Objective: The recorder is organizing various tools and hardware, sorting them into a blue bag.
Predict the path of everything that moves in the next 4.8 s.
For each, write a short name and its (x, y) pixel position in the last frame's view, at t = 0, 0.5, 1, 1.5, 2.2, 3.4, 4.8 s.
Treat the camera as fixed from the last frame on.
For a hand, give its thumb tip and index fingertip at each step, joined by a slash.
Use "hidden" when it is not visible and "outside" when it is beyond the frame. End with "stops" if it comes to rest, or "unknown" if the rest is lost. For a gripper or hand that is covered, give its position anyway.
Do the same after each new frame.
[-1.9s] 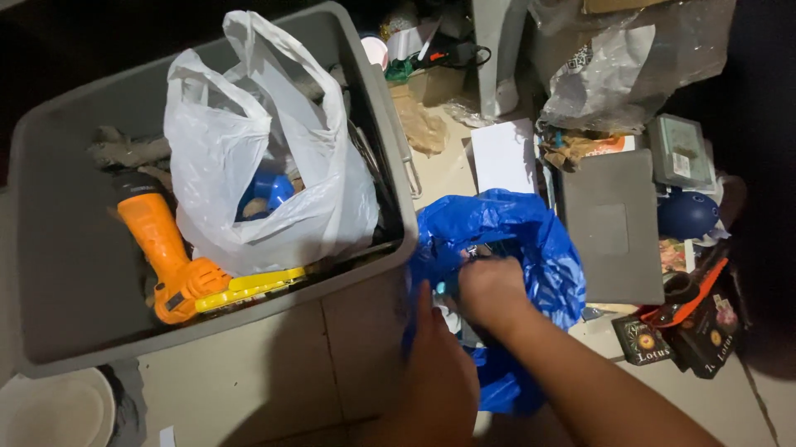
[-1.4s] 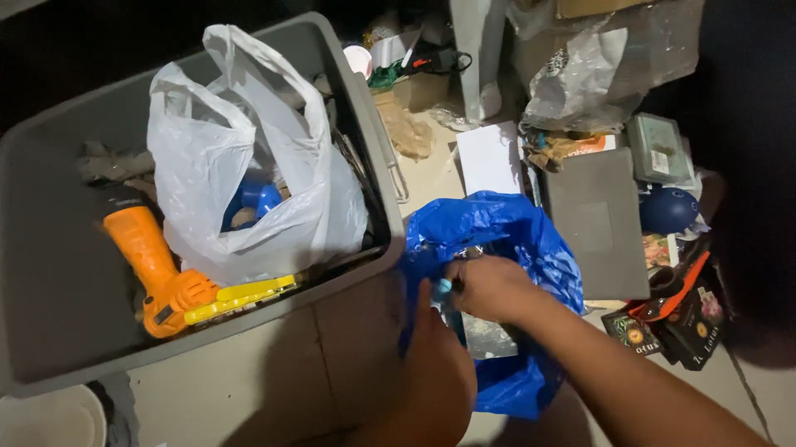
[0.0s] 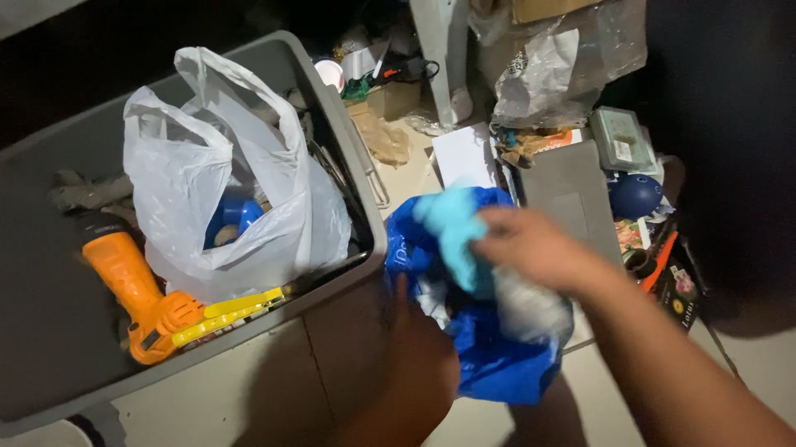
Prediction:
blue plastic bag: (479, 304) (475, 294) (479, 296) (477, 292) (476, 293) (475, 297) (472, 286)
light blue plastic case: (454, 233) (645, 188) (650, 242) (643, 252) stops
clear packet of hardware: (529, 308) (664, 243) (662, 265) (682, 232) (669, 227) stops
left hand: (446, 361)/(427, 360) (448, 353)/(433, 358) (451, 359)/(435, 357) (449, 348)/(434, 351) (446, 339)/(433, 341) (441, 336)/(417, 324) (407, 306)/(395, 290)
right hand: (481, 258)/(479, 246) (655, 180)/(635, 191) (686, 226)/(666, 242) (726, 227)/(708, 239) (729, 246)/(731, 252) (451, 299)/(432, 282) (419, 280)/(421, 253)

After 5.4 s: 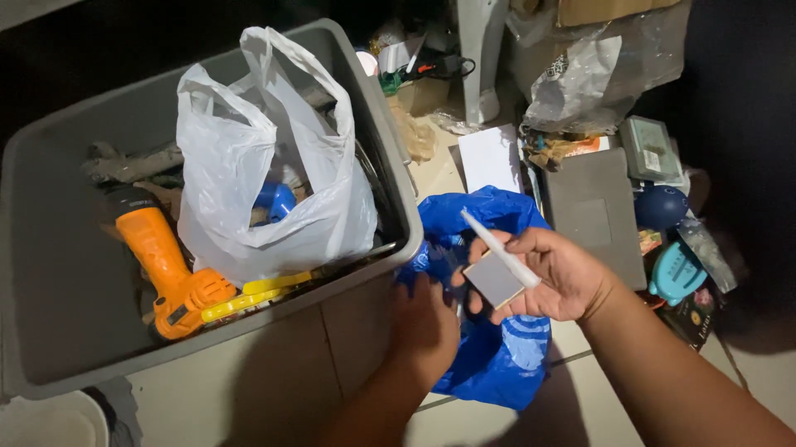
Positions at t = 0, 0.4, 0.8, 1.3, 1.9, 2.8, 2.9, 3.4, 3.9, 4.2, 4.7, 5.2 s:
blue plastic bag: (488, 317) (486, 310) (487, 301) (486, 294) (482, 285) (402, 350) (402, 350) (402, 350) (402, 350) (402, 350) (487, 297) (487, 295)
white plastic bag: (274, 180) (274, 180) (274, 180) (274, 180) (274, 180) (274, 180) (274, 180) (282, 172) (270, 174) (252, 178) stops
thin white stick: (500, 247) (533, 244) (585, 295) (587, 318) (591, 347) stops
small flat gray box: (494, 279) (520, 274) (618, 330) (559, 346) (586, 315) hidden hidden hidden hidden hidden hidden hidden
rusty round disc: hidden hidden hidden hidden hidden (488, 272) (490, 259) (308, 116) (300, 152) (297, 169) stops
left hand: (450, 302)/(441, 285) (455, 318)/(450, 306) (445, 305)/(443, 301) (451, 325)/(449, 317) (468, 341)/(459, 329) (452, 323)/(445, 326) (431, 300)/(423, 302) (230, 186)/(221, 133) (229, 162)/(209, 128) (381, 254)/(386, 228) (472, 336)/(476, 305) (473, 366)/(475, 366)
right hand: (505, 251)/(473, 269) (538, 234)/(500, 252) (599, 328)/(580, 335) (537, 314)/(545, 297) (479, 294)/(482, 292) (498, 257)/(504, 253) (496, 245)/(500, 241) (309, 117)/(330, 87) (311, 169)/(303, 144) (483, 232)/(476, 234) (514, 305)/(511, 303) (465, 294)/(488, 291)

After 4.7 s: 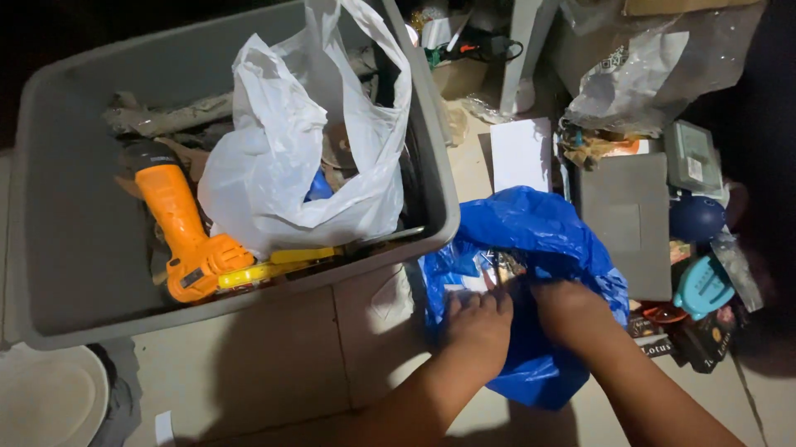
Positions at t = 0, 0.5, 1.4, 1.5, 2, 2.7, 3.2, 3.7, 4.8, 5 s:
blue plastic bag: (525, 292) (520, 290) (512, 293) (516, 298) (389, 362) (389, 362) (389, 362) (507, 299) stops
white plastic bag: (308, 151) (308, 151) (308, 151) (308, 151) (308, 151) (257, 138) (289, 147) stops
yellow-handled paintbrush: hidden hidden (540, 264) (559, 246) (646, 149) hidden hidden (309, 187) stops
crumpled white paper: (470, 281) (470, 281) (470, 281) (470, 281) (470, 281) (470, 281) (470, 281) (470, 281) (679, 115) (651, 156)
left hand: (499, 329)/(505, 299) (496, 360)/(497, 360) (489, 358)/(484, 353) (490, 353)/(486, 349) (383, 242)/(392, 190) (175, 133)/(179, 134) (309, 155)/(279, 144) (473, 355)/(473, 345) (452, 374)/(453, 349) (453, 373)/(456, 347)
right hand: (541, 302)/(537, 299) (492, 287)/(513, 285) (534, 275)/(541, 266) (554, 261)/(551, 258) (641, 148)/(615, 126) (276, 122)/(282, 94) (361, 120)/(370, 107) (490, 283)/(490, 270) (642, 192)/(661, 182) (496, 270)/(492, 265)

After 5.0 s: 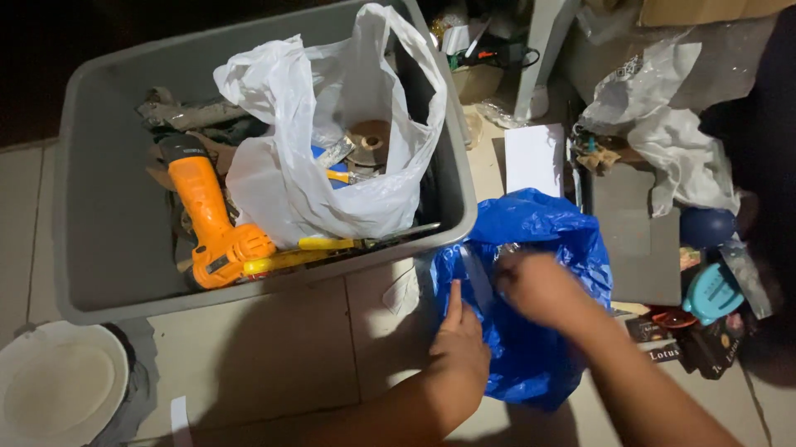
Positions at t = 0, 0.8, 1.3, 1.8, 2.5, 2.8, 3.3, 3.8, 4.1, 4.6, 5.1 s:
blue plastic bag: (525, 298) (526, 293) (528, 299) (509, 309) stops
long flat metal bar: (476, 273) (479, 272) (513, 304) (578, 282) (604, 60) hidden hidden hidden hidden hidden (381, 156)
white paper strip: hidden hidden (522, 302) (618, 262) (588, 200) (594, 199) (487, 137) (578, 150) (600, 148) (625, 163) (625, 163)
left hand: (470, 371)/(473, 345) (471, 367)/(470, 349) (481, 351)/(476, 341) (524, 328)/(509, 284) (473, 188)/(462, 192) (279, 79)/(252, 85) (368, 140)/(376, 138) (375, 167)/(376, 164) (390, 169)/(382, 166) (415, 180)/(412, 176) (354, 218)/(331, 199)
right hand: (515, 271)/(511, 266) (490, 277)/(498, 263) (512, 285)/(507, 284) (565, 283)/(564, 271) (589, 208)/(588, 207) (591, 208)/(591, 206) (485, 158)/(498, 149) (573, 159)/(587, 145) (618, 161)/(605, 166) (497, 286)/(508, 280) (500, 291)/(506, 283)

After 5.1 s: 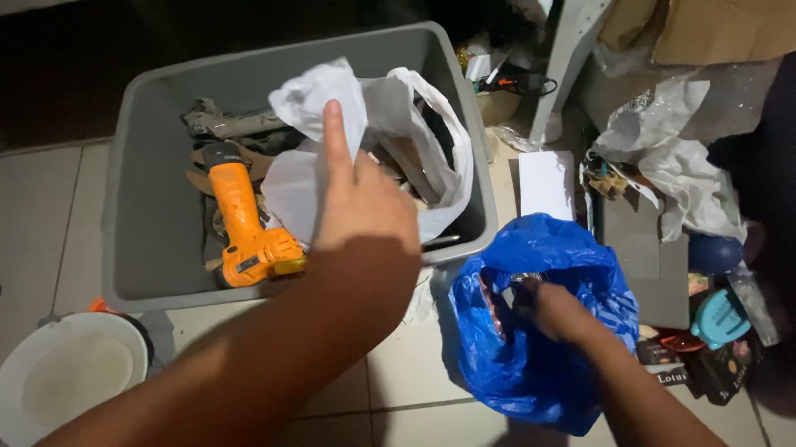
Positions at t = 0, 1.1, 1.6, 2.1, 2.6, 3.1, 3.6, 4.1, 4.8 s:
blue plastic bag: (541, 323) (541, 323) (541, 323) (552, 308) (543, 316) (552, 323) (550, 322) (543, 320) (535, 314)
white plastic bag: (367, 155) (369, 139) (365, 165) stops
short gray metal piece: (515, 294) (374, 141) (400, 196) stops
rusty brown metal strip: hidden hidden hidden hidden hidden hidden (646, 334) (622, 299) (580, 237)
left hand: (396, 228)/(374, 208) (335, 257)/(336, 222) (496, 312)/(496, 298) (519, 276)/(521, 265) (504, 290)/(503, 284) (521, 272)/(509, 278) (527, 252)/(522, 256) (529, 254)/(525, 258) (513, 298)/(519, 285)
right hand: (517, 308)/(523, 300) (368, 183)/(359, 163) (559, 214)/(558, 211) (546, 258)/(542, 246) (529, 285)/(529, 276) (547, 301)/(554, 302) (712, 308)/(706, 312) (609, 367)/(597, 363) (677, 227)/(662, 235)

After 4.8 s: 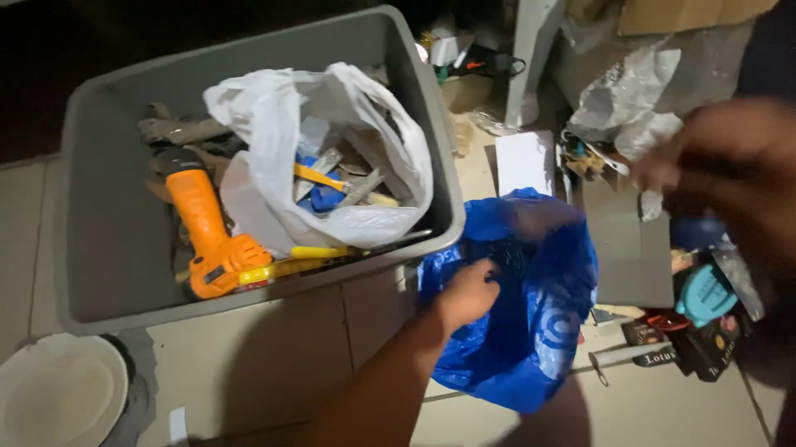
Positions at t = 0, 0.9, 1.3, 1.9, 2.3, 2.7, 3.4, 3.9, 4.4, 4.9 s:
blue plastic bag: (516, 298) (520, 300) (514, 303) (524, 308) (512, 305) (506, 295) (502, 287) (498, 291) (498, 280) (496, 287)
rusty brown metal strip: (547, 217) (400, 192) (338, 181) stops
crumpled tan wrapper: (461, 134) (461, 134) (461, 134) (461, 134) (461, 134) (461, 134) (457, 154) (458, 177) stops
small clear plastic wrapper: (490, 123) (490, 123) (490, 123) (490, 123) (490, 123) (490, 123) (490, 123) (490, 123) (490, 123) (494, 94)
left hand: (493, 283)/(499, 270) (489, 274)/(489, 264) (481, 279)/(486, 274) (457, 321)/(460, 286) (461, 297)/(459, 278) (452, 292)/(458, 271) (443, 281)/(442, 266) (444, 293)/(453, 265) (454, 259)/(444, 260) (463, 271)/(457, 260)
right hand: (637, 200)/(624, 210) (348, 195)/(338, 186) (482, 288)/(476, 280) (525, 262)/(519, 248) (501, 291)/(503, 295) (477, 141)/(478, 136) (478, 154)/(485, 152) (492, 175)/(490, 175) (481, 145)/(491, 139) (502, 102)/(508, 82)

